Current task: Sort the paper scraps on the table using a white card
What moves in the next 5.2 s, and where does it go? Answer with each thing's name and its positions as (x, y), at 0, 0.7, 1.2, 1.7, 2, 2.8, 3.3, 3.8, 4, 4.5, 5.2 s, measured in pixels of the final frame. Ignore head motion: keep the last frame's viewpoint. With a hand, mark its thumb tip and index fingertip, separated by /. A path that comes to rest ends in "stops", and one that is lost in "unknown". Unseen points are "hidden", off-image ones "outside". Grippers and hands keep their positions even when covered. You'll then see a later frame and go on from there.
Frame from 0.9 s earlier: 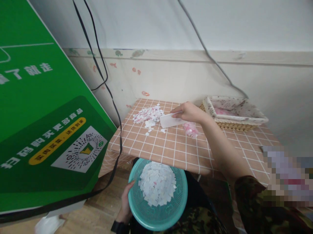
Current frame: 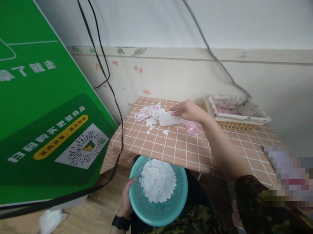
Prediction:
white card: (169, 118) (172, 120) (177, 126) (166, 136) (153, 158) (153, 125) (154, 128) (154, 127) (151, 126) (150, 123) (153, 126)
teal plastic colander with white scraps: (158, 190) (158, 189) (157, 189) (152, 189) (151, 189) (148, 189) (147, 189) (145, 189) stops
left hand: (137, 178)/(140, 177) (137, 178)/(140, 177) (136, 178)/(139, 177) (131, 179)/(134, 177) (128, 178)/(132, 177) (124, 178)/(128, 176) (124, 178)/(127, 176) (122, 178)/(125, 177) (120, 178)/(122, 177) stops
right hand: (174, 114)/(168, 112) (176, 115)/(170, 114) (184, 125)/(180, 119) (181, 143)/(171, 135) (171, 165)/(160, 157) (162, 126)/(158, 122) (162, 127)/(158, 124) (162, 128)/(157, 123) (160, 127)/(157, 122) (156, 121)/(153, 118) (160, 124)/(157, 120)

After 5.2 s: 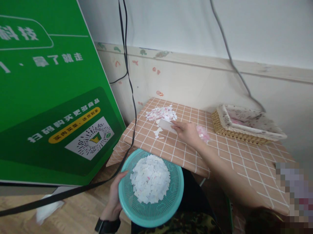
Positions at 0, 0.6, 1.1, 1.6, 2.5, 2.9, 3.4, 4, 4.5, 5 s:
white card: (167, 126) (165, 127) (164, 130) (165, 141) (163, 138) (167, 135) (165, 131) (170, 131) (185, 136) (169, 127)
right hand: (175, 126)/(172, 121) (172, 126)/(168, 121) (172, 133)/(167, 127) (176, 142)/(170, 136) (173, 137)/(167, 133) (177, 132)/(169, 129) (175, 129)/(168, 126) (177, 131)/(174, 126) (191, 135)/(189, 128) (175, 127)/(173, 121)

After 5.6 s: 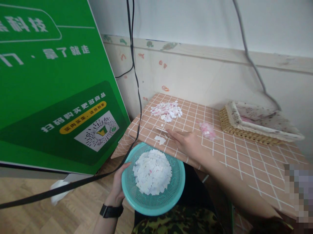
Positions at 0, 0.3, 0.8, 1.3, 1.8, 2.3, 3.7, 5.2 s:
white card: (163, 131) (167, 122) (163, 138) (172, 126) (169, 133) (174, 143) (180, 119) (177, 118)
teal plastic colander with white scraps: (153, 180) (153, 179) (153, 179) (154, 179) (154, 179) (154, 179) (163, 186) (167, 184)
left hand: (133, 164)/(136, 164) (133, 164)/(136, 163) (132, 164)/(135, 163) (133, 164)/(136, 163) (132, 164)/(135, 163) (132, 164)/(135, 164) (142, 168)/(144, 171) (147, 167)/(151, 169)
right hand: (174, 137)/(167, 130) (176, 131)/(170, 123) (173, 146)/(167, 137) (178, 123)/(175, 117) (174, 129)/(169, 124) (179, 136)/(175, 132) (184, 114)/(181, 109) (179, 113)/(173, 111)

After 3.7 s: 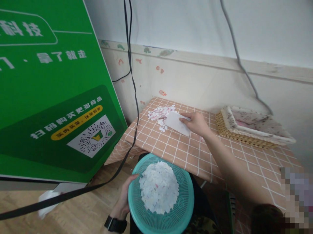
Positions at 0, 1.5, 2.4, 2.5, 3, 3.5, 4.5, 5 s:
white card: (178, 124) (174, 123) (174, 122) (173, 124) (173, 121) (175, 122) (162, 135) (157, 146)
teal plastic colander with white scraps: (161, 194) (165, 192) (166, 192) (166, 192) (166, 192) (165, 192) (151, 188) (151, 187)
left hand: (139, 176)/(141, 178) (144, 174)/(148, 176) (145, 174)/(147, 177) (145, 174)/(147, 177) (144, 174)/(147, 177) (144, 175)/(147, 177) (129, 172)/(132, 171) (129, 172)/(132, 171)
right hand: (182, 119)/(179, 114) (176, 118)/(170, 116) (176, 118)/(170, 115) (175, 119)/(169, 117) (175, 117)/(169, 115) (177, 118)/(172, 115) (172, 140)/(167, 134) (167, 155)/(161, 144)

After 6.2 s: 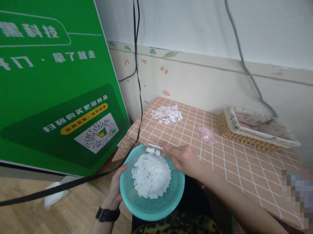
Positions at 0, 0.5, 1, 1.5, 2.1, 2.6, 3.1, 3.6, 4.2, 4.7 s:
white card: (156, 147) (186, 119) (187, 123) (181, 121) (178, 123) (172, 119) (178, 120) stops
teal plastic colander with white scraps: (152, 183) (157, 187) (174, 195) stops
left hand: (131, 167)/(132, 167) (138, 169)/(140, 170) (153, 174)/(156, 177) stops
right hand: (170, 154)/(160, 146) (194, 117)/(191, 115) (192, 120)/(190, 118) (186, 119)/(183, 117) (184, 121)/(181, 118) (178, 117)/(174, 115) (183, 117)/(179, 115) (180, 117)/(176, 116) (182, 119)/(178, 118) (185, 118)/(181, 116)

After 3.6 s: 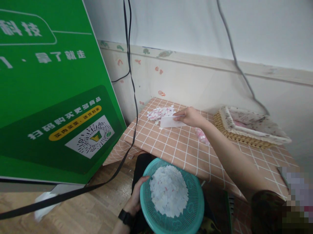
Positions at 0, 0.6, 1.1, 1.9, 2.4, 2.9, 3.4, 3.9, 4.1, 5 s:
white card: (172, 122) (172, 122) (174, 121) (174, 123) (177, 131) (174, 143) (210, 134) (176, 120) (175, 119) (181, 116)
right hand: (176, 119)/(172, 117) (178, 120)/(174, 119) (181, 119)/(177, 117) (180, 121)/(177, 120) (185, 128)/(181, 127) (180, 140)/(176, 139) (217, 132)/(215, 129) (184, 119)/(180, 115) (183, 118)/(179, 115) (186, 113)/(182, 112)

